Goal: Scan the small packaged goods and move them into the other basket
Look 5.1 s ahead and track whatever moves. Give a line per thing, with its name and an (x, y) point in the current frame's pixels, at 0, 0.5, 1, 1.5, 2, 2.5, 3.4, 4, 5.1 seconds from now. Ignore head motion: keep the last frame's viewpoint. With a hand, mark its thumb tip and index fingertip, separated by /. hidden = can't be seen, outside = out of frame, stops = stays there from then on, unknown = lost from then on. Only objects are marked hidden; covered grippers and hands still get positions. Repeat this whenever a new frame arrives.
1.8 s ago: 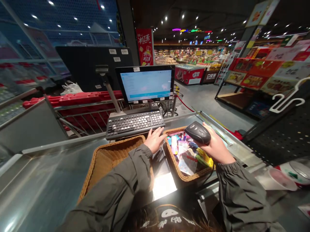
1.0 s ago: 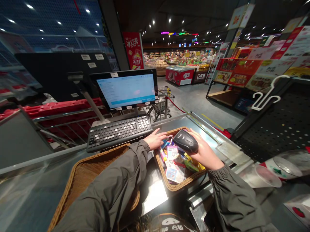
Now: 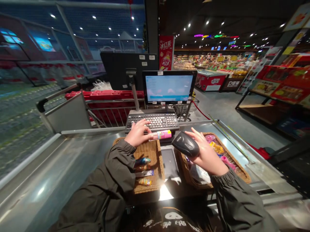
black handheld barcode scanner: (186, 144) (163, 149) (161, 151) (162, 149) (166, 147) (177, 145) (220, 143) (220, 142) (169, 151)
pink candy tube with yellow tip: (162, 135) (148, 140) (146, 141) (146, 144) (146, 159) (147, 156) stops
flat pink candy packet: (197, 152) (197, 152) (197, 152) (197, 152) (197, 152) (197, 152) (197, 152) (194, 151) (156, 138)
left hand: (153, 136)/(150, 137) (139, 142)/(136, 143) (136, 143)/(134, 144) (138, 145)/(135, 147) (142, 158)/(140, 158) (144, 153)/(145, 152) (194, 144)/(196, 144) (192, 142)/(192, 144) (147, 132)/(148, 137)
right hand: (189, 153)/(183, 141) (169, 158)/(162, 146) (165, 158)/(159, 148) (167, 158)/(160, 147) (169, 156)/(164, 145) (179, 154)/(175, 141) (219, 151)/(218, 138) (219, 150)/(219, 136) (175, 160)/(168, 147)

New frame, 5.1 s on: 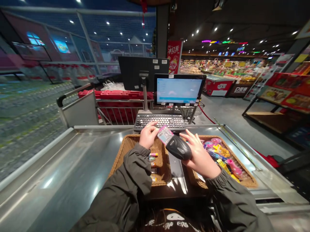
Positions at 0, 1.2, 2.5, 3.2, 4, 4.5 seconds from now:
black handheld barcode scanner: (179, 148) (177, 146) (170, 145) (224, 142) (224, 139) (216, 139)
flat pink candy packet: (165, 135) (158, 144) (146, 168) stops
small blue candy container: hidden hidden hidden (194, 143) (198, 141) (190, 132)
left hand: (158, 129)/(158, 134) (148, 133)/(149, 137) (144, 157)/(143, 154) (187, 149)/(185, 146) (194, 144)/(193, 143) (184, 134)/(185, 132)
right hand: (184, 156)/(177, 144) (181, 154)/(175, 142) (173, 153)/(169, 142) (221, 150)/(223, 135) (224, 147)/(223, 133) (216, 148)/(216, 132)

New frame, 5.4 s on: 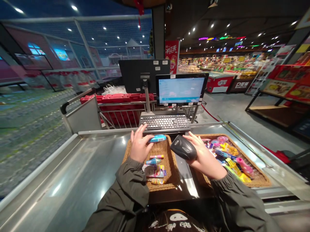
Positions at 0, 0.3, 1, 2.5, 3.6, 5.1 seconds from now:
black handheld barcode scanner: (184, 148) (180, 150) (181, 150) (212, 153) (240, 154) (199, 157)
small blue candy container: (158, 139) (155, 139) (155, 144) hidden (159, 176) (159, 176)
flat white and red packet: hidden hidden hidden hidden (214, 156) (182, 149)
left hand: (151, 142)/(153, 138) (148, 142)/(151, 139) (150, 146)/(152, 144) (193, 165)/(198, 159) (206, 152)/(204, 155) (174, 147)/(174, 150)
right hand: (189, 157)/(181, 145) (184, 159)/(177, 146) (186, 160)/(178, 148) (214, 162)/(209, 146) (239, 165)/(238, 146) (204, 167)/(197, 151)

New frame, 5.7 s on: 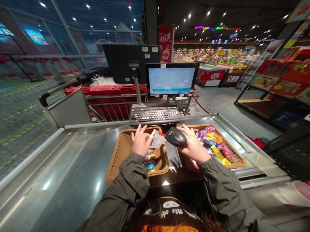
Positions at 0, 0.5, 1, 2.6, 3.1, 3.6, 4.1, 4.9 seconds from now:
black handheld barcode scanner: (176, 137) (167, 136) (161, 138) hidden (196, 131) (180, 136) (174, 138) (174, 137)
flat white and red packet: (157, 139) (135, 156) (134, 165) (132, 163) stops
yellow lollipop: hidden hidden hidden (187, 138) (175, 127) (163, 128) (158, 129) (157, 129)
left hand: (152, 137)/(151, 141) (134, 149)/(133, 152) (136, 158)/(137, 154) (187, 135)/(188, 137) (163, 128)/(163, 132) (150, 130)/(151, 134) (144, 132)/(145, 136) (144, 131)/(145, 135)
right hand: (180, 146)/(175, 135) (169, 144)/(165, 133) (163, 146)/(159, 135) unknown

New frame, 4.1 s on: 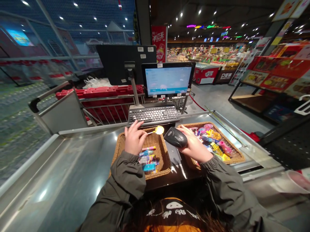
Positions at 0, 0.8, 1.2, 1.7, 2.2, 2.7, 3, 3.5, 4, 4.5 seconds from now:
black handheld barcode scanner: (176, 138) (175, 137) (175, 136) (172, 135) (173, 135) (176, 135) (180, 136) (203, 135) (217, 135) (219, 135)
yellow lollipop: (159, 130) (158, 129) (154, 131) (154, 141) (155, 148) (157, 155) (158, 159) hidden hidden hidden
left hand: (145, 133)/(147, 137) (145, 133)/(146, 137) (142, 134)/(143, 137) (145, 141)/(145, 145) (150, 146)/(150, 149) (156, 160)/(155, 159) (157, 163)/(155, 161) (182, 149)/(184, 144) (195, 146)/(192, 141) (194, 139)/(197, 138)
right hand: (179, 146)/(173, 134) (178, 146)/(172, 133) (176, 145)/(171, 133) (175, 144)/(169, 133) (175, 142)/(170, 132) (179, 143)/(174, 133) (182, 144)/(178, 133) (204, 143)/(201, 129) (216, 143)/(216, 126) (218, 142)/(216, 128)

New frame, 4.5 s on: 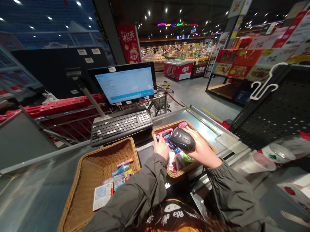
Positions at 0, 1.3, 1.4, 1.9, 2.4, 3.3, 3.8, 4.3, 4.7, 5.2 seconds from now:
black handheld barcode scanner: (183, 140) (177, 141) (177, 141) (178, 141) (175, 142) (161, 151) (153, 153) (142, 156) (129, 164) (127, 165)
slim white packet with blue end: hidden (159, 147) (159, 146) (157, 143) (156, 144) (142, 144) (132, 148) (102, 156) (103, 163) (107, 170)
left hand: (167, 145)/(171, 142) (161, 148)/(156, 146) (160, 148)/(157, 147) (152, 144)/(155, 147) (145, 142)/(148, 142) (130, 141)/(134, 140) (117, 146)/(122, 145) (86, 157)/(92, 155) (90, 164)/(95, 163) (93, 174)/(98, 172)
right hand: (183, 148)/(180, 133) (178, 150)/(174, 134) (178, 150)/(175, 134) (179, 150)/(176, 134) (176, 151)/(171, 136) (165, 159)/(156, 144) (158, 161)/(149, 149) (147, 165)/(137, 153) (135, 171)/(124, 160) (133, 173)/(122, 163)

